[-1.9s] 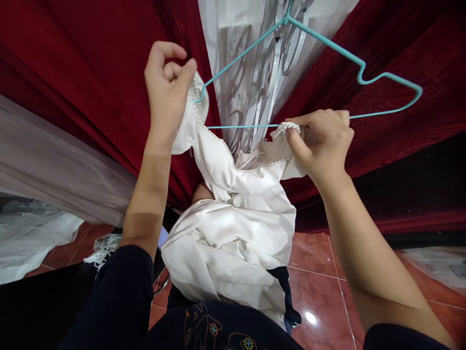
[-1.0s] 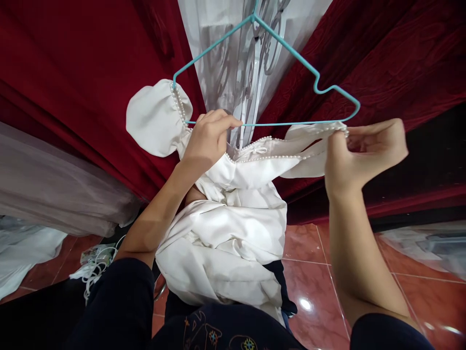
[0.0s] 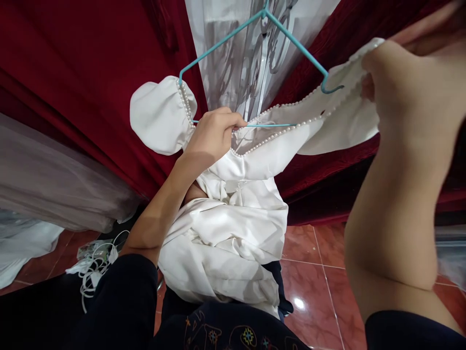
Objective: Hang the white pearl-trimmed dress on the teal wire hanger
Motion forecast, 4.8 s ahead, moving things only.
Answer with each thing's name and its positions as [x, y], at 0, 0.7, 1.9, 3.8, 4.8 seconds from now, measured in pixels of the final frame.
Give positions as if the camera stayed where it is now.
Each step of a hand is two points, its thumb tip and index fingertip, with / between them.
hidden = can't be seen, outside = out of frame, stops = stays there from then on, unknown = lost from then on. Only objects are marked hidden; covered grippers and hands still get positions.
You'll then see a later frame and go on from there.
white pearl-trimmed dress: [232, 210] [232, 213] [235, 213] [227, 218] [231, 215]
teal wire hanger: [262, 78] [262, 77] [254, 76] [271, 76] [269, 78]
left hand: [225, 129]/[248, 130] [180, 107]/[198, 77] [193, 124]/[208, 116] [202, 137]/[199, 137] [232, 128]/[253, 130]

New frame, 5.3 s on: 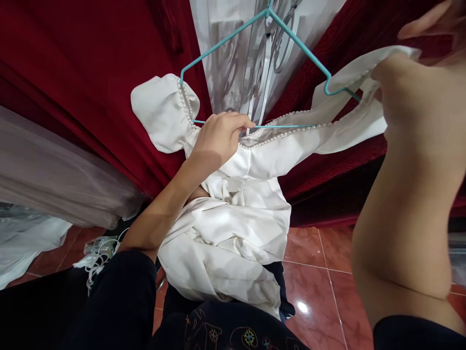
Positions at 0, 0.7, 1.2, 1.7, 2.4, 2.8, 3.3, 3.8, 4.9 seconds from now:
white pearl-trimmed dress: [232, 214] [231, 212] [234, 209] [234, 213] [233, 214] [233, 214] [232, 223] [228, 223] [233, 215]
teal wire hanger: [266, 78] [264, 78] [265, 76] [258, 76] [269, 78] [266, 77] [276, 77] [274, 77] [279, 76]
left hand: [232, 131]/[253, 132] [236, 130]/[255, 130] [155, 91]/[156, 59] [193, 147]/[197, 151] [214, 132]/[228, 126] [213, 129]/[227, 125] [216, 130]/[231, 126] [215, 146]/[224, 149] [238, 128]/[255, 127]

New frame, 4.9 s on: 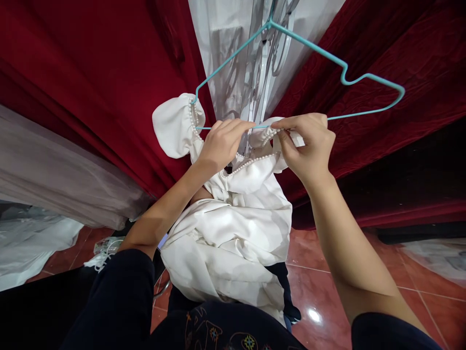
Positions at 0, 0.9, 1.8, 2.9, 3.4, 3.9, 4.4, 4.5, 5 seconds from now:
teal wire hanger: [275, 80] [263, 81] [252, 93] [268, 82] [262, 79] [267, 79] [272, 81] [274, 82] [269, 80]
left hand: [237, 131]/[254, 129] [228, 135]/[246, 136] [185, 113]/[187, 97] [210, 132]/[221, 128] [203, 132]/[214, 128] [210, 133]/[223, 129] [196, 156]/[198, 160] [179, 142]/[177, 148] [147, 85]/[149, 70]
right hand: [281, 132]/[271, 132] [391, 64]/[376, 48] [266, 140]/[255, 129] [280, 134]/[272, 119] [381, 90]/[375, 83] [305, 128]/[292, 117] [307, 129]/[294, 124] [307, 130]/[296, 124] [301, 133]/[288, 127]

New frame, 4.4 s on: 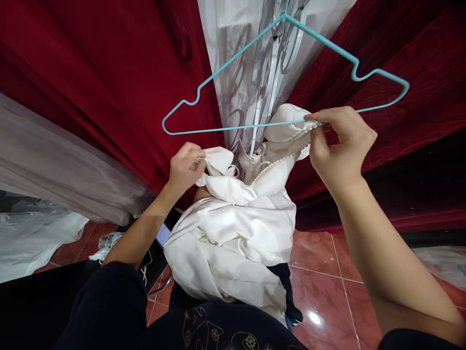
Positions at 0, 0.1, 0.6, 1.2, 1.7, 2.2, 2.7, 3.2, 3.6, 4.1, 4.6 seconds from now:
white pearl-trimmed dress: [234, 222] [236, 223] [236, 212] [237, 212] [237, 213] [237, 213] [238, 209] [238, 211] [238, 212] [241, 216] [237, 216]
teal wire hanger: [282, 78] [284, 79] [280, 76] [275, 76] [278, 76] [272, 77] [267, 78] [268, 78] [269, 77] [270, 83] [267, 82]
left hand: [202, 153]/[203, 157] [185, 139]/[182, 145] [155, 81]/[157, 66] [230, 114]/[221, 111] [256, 104]/[263, 107] [245, 128]/[263, 129] [243, 130]/[260, 132] [240, 130]/[258, 132] [245, 131]/[265, 131] [224, 120]/[236, 109] [129, 69]/[132, 75]
right hand: [317, 128]/[304, 122] [318, 129]/[305, 123] [311, 133]/[297, 126] [306, 131]/[291, 127] [310, 129]/[295, 125] [345, 142]/[351, 120] [392, 66]/[432, 31] [326, 117]/[358, 105] [316, 98]/[329, 98] [261, 138]/[255, 128] [252, 140]/[249, 130]

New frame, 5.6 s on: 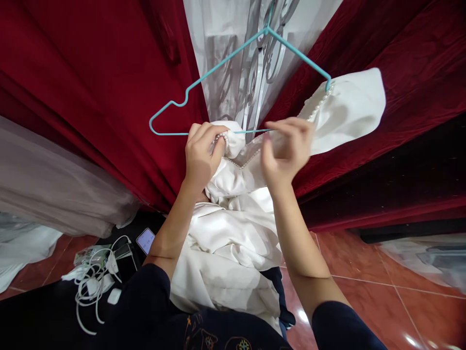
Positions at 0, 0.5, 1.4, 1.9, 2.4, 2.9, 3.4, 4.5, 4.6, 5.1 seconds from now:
teal wire hanger: [258, 87] [259, 88] [262, 88] [272, 86] [265, 89] [267, 89] [263, 85] [259, 89] stops
left hand: [222, 135]/[226, 136] [221, 136]/[226, 139] [221, 134]/[224, 138] [173, 142]/[176, 135] [165, 86]/[157, 73] [230, 117]/[232, 94] [236, 132]/[250, 135] [226, 130]/[243, 129] [207, 123]/[216, 111] [142, 101]/[141, 107]
right hand: [268, 135]/[267, 125] [361, 97]/[363, 86] [290, 139]/[290, 137] [272, 139]/[270, 139] [268, 142]/[268, 141] [269, 140]/[268, 141] [315, 145]/[323, 159] [254, 146]/[247, 133] [255, 144]/[247, 133] [259, 140]/[250, 135]

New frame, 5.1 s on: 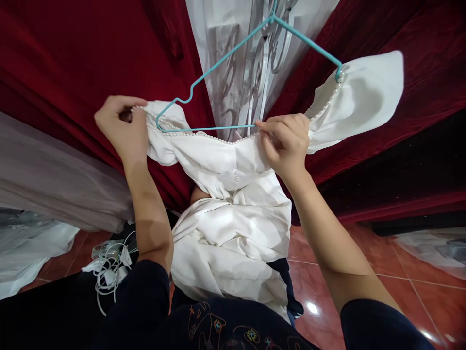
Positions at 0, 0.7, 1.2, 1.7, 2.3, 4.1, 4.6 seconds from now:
left hand: [148, 99]/[147, 105] [216, 125]/[221, 126] [209, 126]/[216, 126] [217, 131]/[228, 127] [173, 137]/[175, 138] [234, 130]/[253, 128] [233, 130]/[251, 128]
right hand: [266, 133]/[256, 127] [269, 130]/[260, 122] [397, 76]/[390, 72] [305, 126]/[297, 117] [297, 120]/[289, 124] [375, 79]/[404, 63] [368, 88]/[386, 85]

